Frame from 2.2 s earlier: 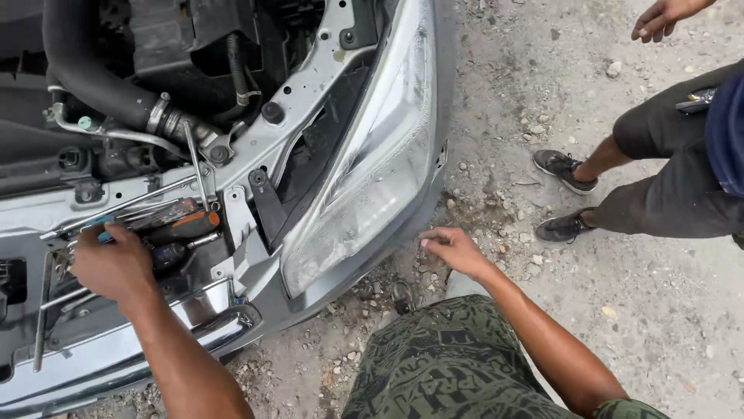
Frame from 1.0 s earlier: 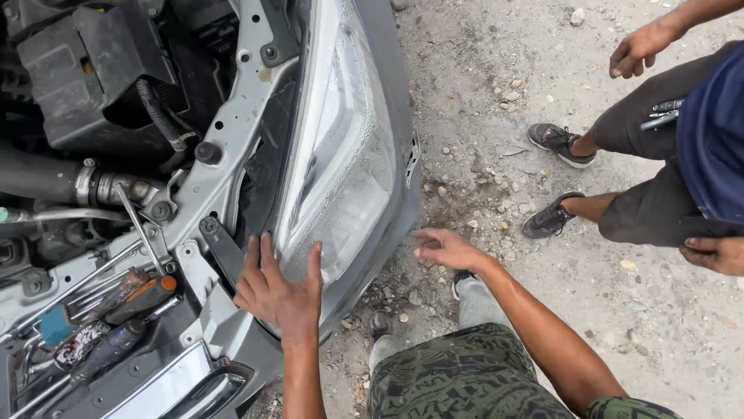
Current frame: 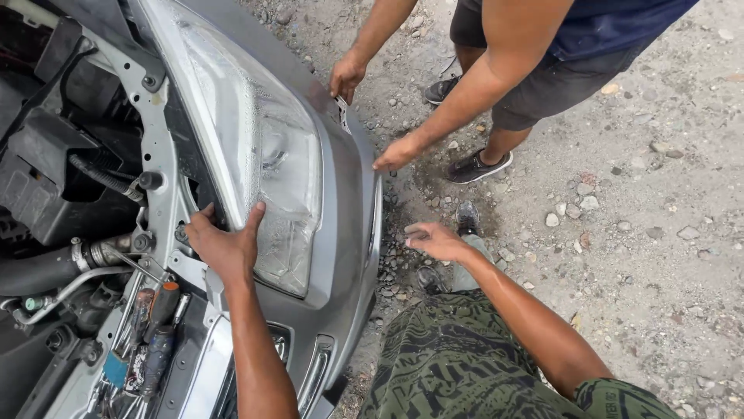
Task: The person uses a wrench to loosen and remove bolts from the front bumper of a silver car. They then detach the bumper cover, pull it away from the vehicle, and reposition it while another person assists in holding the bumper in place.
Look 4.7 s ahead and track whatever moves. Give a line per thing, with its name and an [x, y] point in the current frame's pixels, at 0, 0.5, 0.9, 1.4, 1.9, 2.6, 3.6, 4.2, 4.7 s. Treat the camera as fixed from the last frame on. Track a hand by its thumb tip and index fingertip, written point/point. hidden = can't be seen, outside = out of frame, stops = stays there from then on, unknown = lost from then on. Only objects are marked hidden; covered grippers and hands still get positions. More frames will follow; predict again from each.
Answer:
left hand: [264, 208]/[212, 209] [261, 203]/[209, 209] [257, 198]/[208, 203] [248, 199]/[208, 195] [248, 205]/[220, 195] [259, 198]/[244, 181] [247, 198]/[236, 192] [263, 264]/[226, 241] [225, 414]/[196, 410]
right hand: [408, 244]/[407, 231] [436, 260]/[434, 247] [443, 261]/[443, 250] [453, 251]/[455, 241] [452, 245]/[451, 237] [448, 250]/[450, 242] [450, 244]/[453, 232] [366, 261]/[363, 242] [301, 360]/[289, 324]

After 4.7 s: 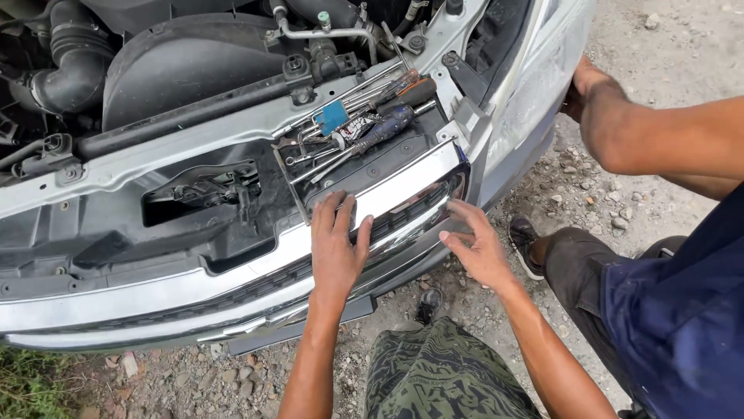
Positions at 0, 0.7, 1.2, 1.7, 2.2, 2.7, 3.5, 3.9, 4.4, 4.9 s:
silver front bumper cover: [517, 165] [517, 165] [517, 165] [517, 165] [517, 165] [517, 165] [517, 165] [553, 173] [564, 180] [565, 166]
left hand: [371, 219]/[353, 198] [242, 292]/[215, 280] [192, 302]/[169, 292] [206, 277]/[196, 282] [205, 273]/[197, 283] [205, 270]/[195, 277] [219, 269]/[194, 276] [209, 288]/[179, 279] [208, 298]/[183, 276] [244, 298]/[211, 276]
right hand: [443, 233]/[449, 201] [344, 265]/[347, 232] [346, 249]/[365, 221] [359, 243]/[389, 198] [365, 249]/[394, 201] [363, 249]/[390, 200] [328, 278]/[347, 241] [284, 312]/[302, 268] [295, 309]/[320, 272] [287, 315]/[309, 272]

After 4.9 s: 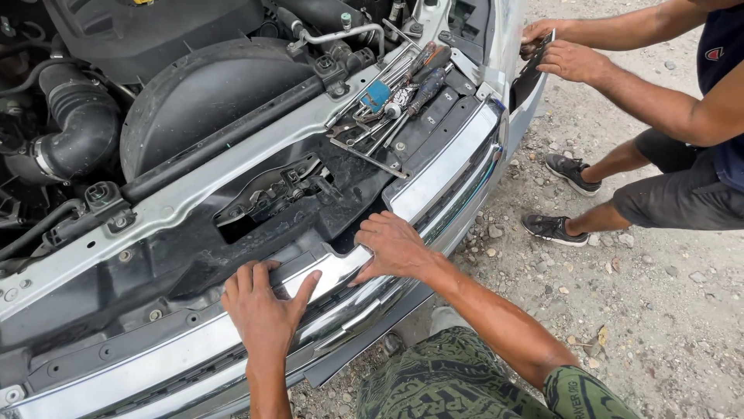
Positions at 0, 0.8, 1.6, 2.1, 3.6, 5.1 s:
T-handle socket wrench: [372, 80] [372, 80] [331, 142] [338, 134] [516, 212] [466, 135]
silver front bumper cover: [522, 116] [505, 119] [480, 123] [480, 123] [480, 123] [478, 162]
left hand: [319, 278]/[276, 270] [300, 271]/[276, 283] [318, 263]/[305, 270] [301, 190]/[282, 174] [447, 229]/[436, 219] [457, 141]/[450, 143]
right hand: [355, 290]/[362, 247] [410, 227]/[405, 210] [366, 114]/[354, 108] [370, 103]/[361, 94] [548, 205]/[532, 209] [516, 135]/[506, 137]

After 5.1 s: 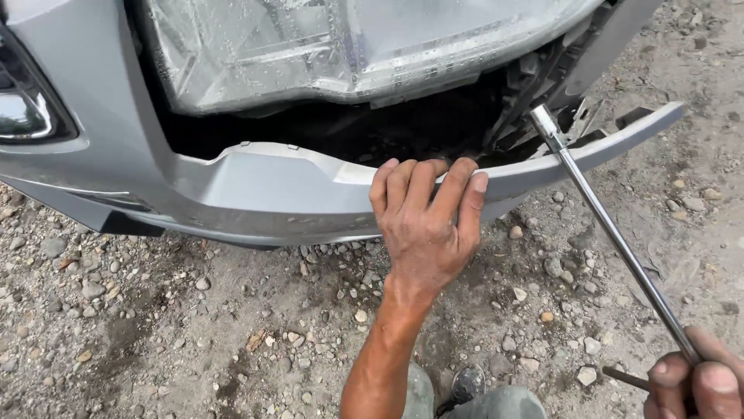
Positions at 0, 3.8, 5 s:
T-handle socket wrench: [622, 244] [572, 317] [400, 306]
silver front bumper cover: [337, 204] [305, 259] [338, 247]
left hand: [484, 178]/[471, 167] [334, 194]/[298, 156] [282, 236]/[271, 205]
right hand: [724, 370]/[699, 346] [602, 183]/[584, 156] [450, 273]/[454, 259]

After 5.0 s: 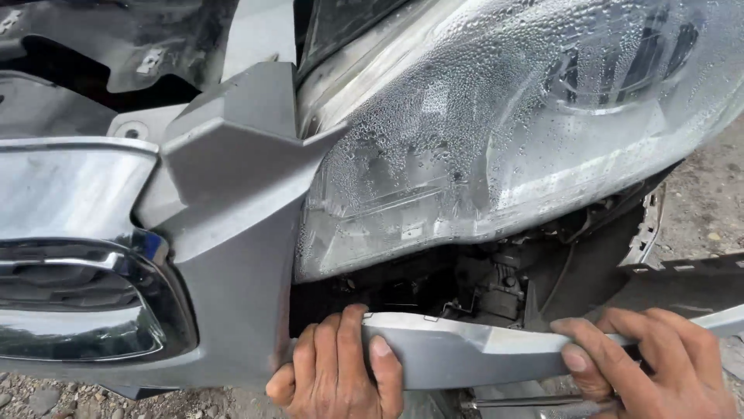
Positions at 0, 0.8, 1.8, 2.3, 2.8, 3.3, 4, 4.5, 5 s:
T-handle socket wrench: [523, 403] outside outside outside [531, 400] outside outside outside outside
silver front bumper cover: [477, 361] [640, 412] [437, 404] [460, 385] [477, 361] [464, 418] [460, 413] outside outside
left hand: [376, 344]/[353, 305] [353, 310]/[337, 293] [328, 352]/[316, 319] [341, 383]/[316, 333] [336, 400]/[303, 353] [360, 397]/[310, 342] [364, 381]/[316, 344] [303, 183]/[269, 121] [327, 181]/[303, 111]
right hand: [577, 352]/[573, 332] [561, 382]/[555, 359] outside/[493, 384] [551, 369]/[554, 324] [608, 325]/[598, 281] [586, 391]/[592, 367] [567, 384]/[574, 354] [559, 383]/[573, 365] [560, 397]/[584, 371]

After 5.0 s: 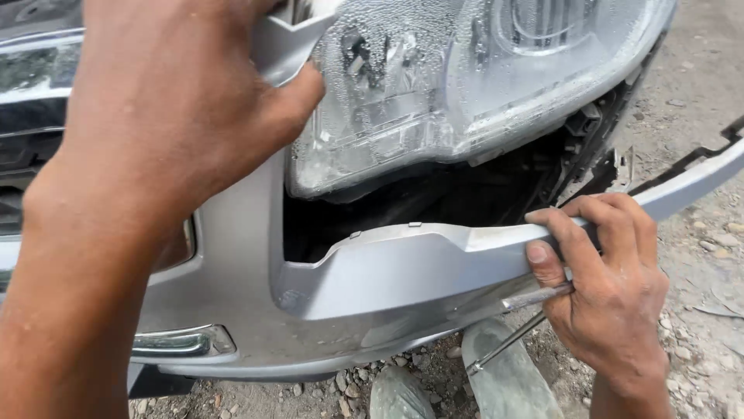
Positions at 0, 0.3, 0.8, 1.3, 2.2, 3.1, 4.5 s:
T-handle socket wrench: [517, 334] [525, 301] [550, 302] [541, 270] [626, 266] [659, 284] outside
silver front bumper cover: [448, 274] [439, 255] [449, 251] [438, 228] [407, 285] [457, 285] [544, 284]
left hand: [307, 62]/[281, 11] [489, 114]/[584, 31] [470, 115]/[559, 35] [577, 108]/[570, 61] [681, 70]/[584, 83] [619, 152]/[578, 160] outside/[705, 129]
right hand: [527, 239]/[541, 215] [532, 226]/[542, 197] [540, 220]/[545, 190] [528, 169]/[538, 134] [555, 313]/[502, 279] [649, 359]/[548, 302] outside

